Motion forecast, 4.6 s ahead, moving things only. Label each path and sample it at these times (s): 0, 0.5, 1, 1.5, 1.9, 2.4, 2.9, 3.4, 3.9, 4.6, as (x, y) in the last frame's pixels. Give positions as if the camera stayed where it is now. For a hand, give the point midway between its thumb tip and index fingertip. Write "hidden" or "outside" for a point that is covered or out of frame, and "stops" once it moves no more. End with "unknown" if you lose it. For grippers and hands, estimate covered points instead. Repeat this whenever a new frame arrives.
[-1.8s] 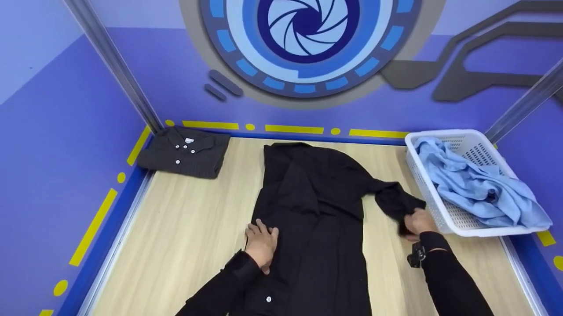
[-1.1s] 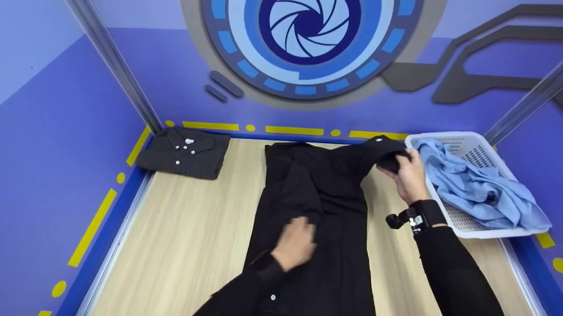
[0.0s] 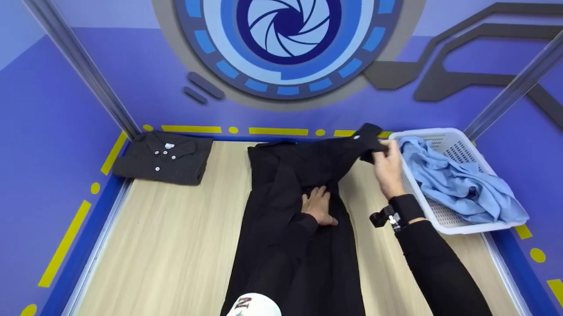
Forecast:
black button-up shirt: (299, 228) (301, 229) (302, 233) (303, 230) (301, 227) (303, 232) (303, 230) (302, 230) (304, 228) (315, 228)
left hand: (336, 208) (298, 167) (315, 210) (319, 246) (314, 230) (310, 228) (309, 236) (307, 250) (298, 227) (288, 217)
right hand: (376, 149) (328, 182) (321, 207) (336, 215) (325, 254) (317, 257) (322, 255) (329, 267) (333, 242) (355, 238)

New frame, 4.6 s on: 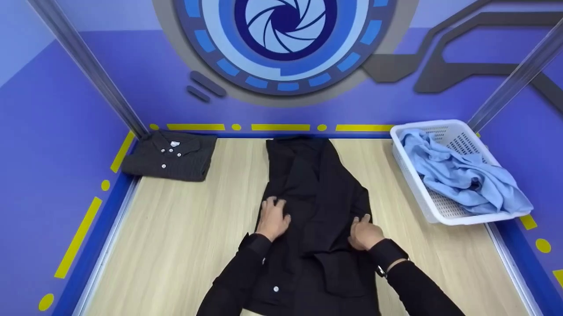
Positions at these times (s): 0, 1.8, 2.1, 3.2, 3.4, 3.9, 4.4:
black button-up shirt: (317, 221) (317, 224) (313, 224) (304, 222) stops
left hand: (290, 211) (304, 183) (298, 164) (282, 165) (296, 182) (324, 210) (336, 228)
right hand: (356, 231) (360, 226) (352, 229) (323, 235) (317, 223) (324, 226) (325, 229)

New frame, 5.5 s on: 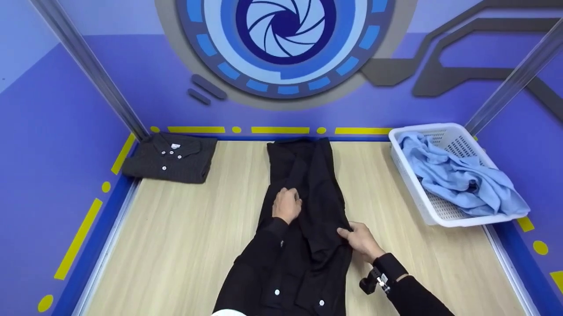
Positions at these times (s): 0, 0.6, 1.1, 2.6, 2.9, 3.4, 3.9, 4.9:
left hand: (301, 203) (297, 203) (290, 199) (289, 225) (290, 226) (292, 230) (289, 188) (283, 185)
right hand: (341, 232) (337, 255) (334, 246) (329, 191) (330, 190) (334, 190) (329, 207) (330, 216)

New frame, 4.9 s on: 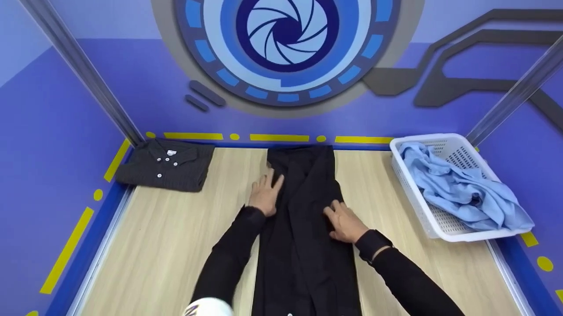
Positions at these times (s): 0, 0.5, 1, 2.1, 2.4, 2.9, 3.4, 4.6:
black button-up shirt: (304, 229) (304, 229) (304, 229) (305, 232) (305, 232) (305, 231) (307, 241) (306, 243)
left hand: (282, 194) (283, 274) (284, 310) (279, 295) (277, 279) (280, 273) (285, 287) (285, 238)
right hand: (330, 228) (343, 286) outside (342, 289) (347, 280) (342, 277) (344, 292) (336, 208)

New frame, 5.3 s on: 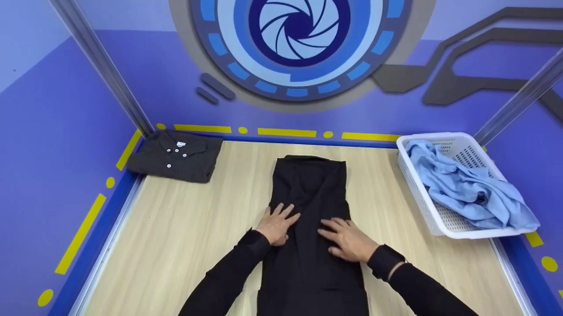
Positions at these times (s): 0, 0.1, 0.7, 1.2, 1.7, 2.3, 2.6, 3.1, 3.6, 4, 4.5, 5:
black button-up shirt: (310, 235) (310, 235) (310, 235) (310, 235) (311, 235) (311, 225) (311, 218) (309, 212) (309, 211) (309, 212) (309, 212) (308, 220)
left hand: (297, 227) (296, 225) (292, 280) outside (284, 307) (277, 253) (276, 213) (274, 207) (274, 210) (288, 227) (283, 253) (282, 257)
right hand: (327, 241) (329, 243) (347, 301) (340, 314) (349, 307) (360, 262) (360, 225) (356, 214) (353, 217) (337, 230) (343, 252) (346, 252)

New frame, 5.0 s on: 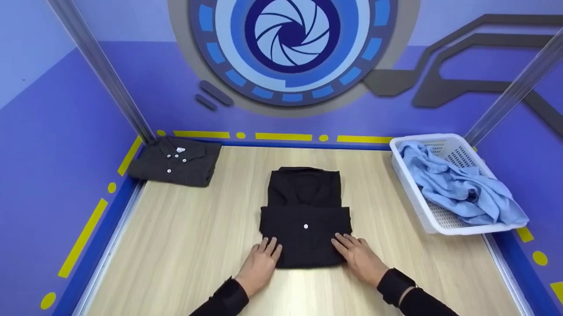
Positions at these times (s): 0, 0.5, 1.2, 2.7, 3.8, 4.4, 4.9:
black button-up shirt: (305, 220) (307, 234) (312, 254) (315, 228) (311, 212) stops
left hand: (280, 257) (278, 272) (273, 290) (277, 219) stops
right hand: (343, 251) (352, 273) (361, 299) (367, 227) (351, 216) stops

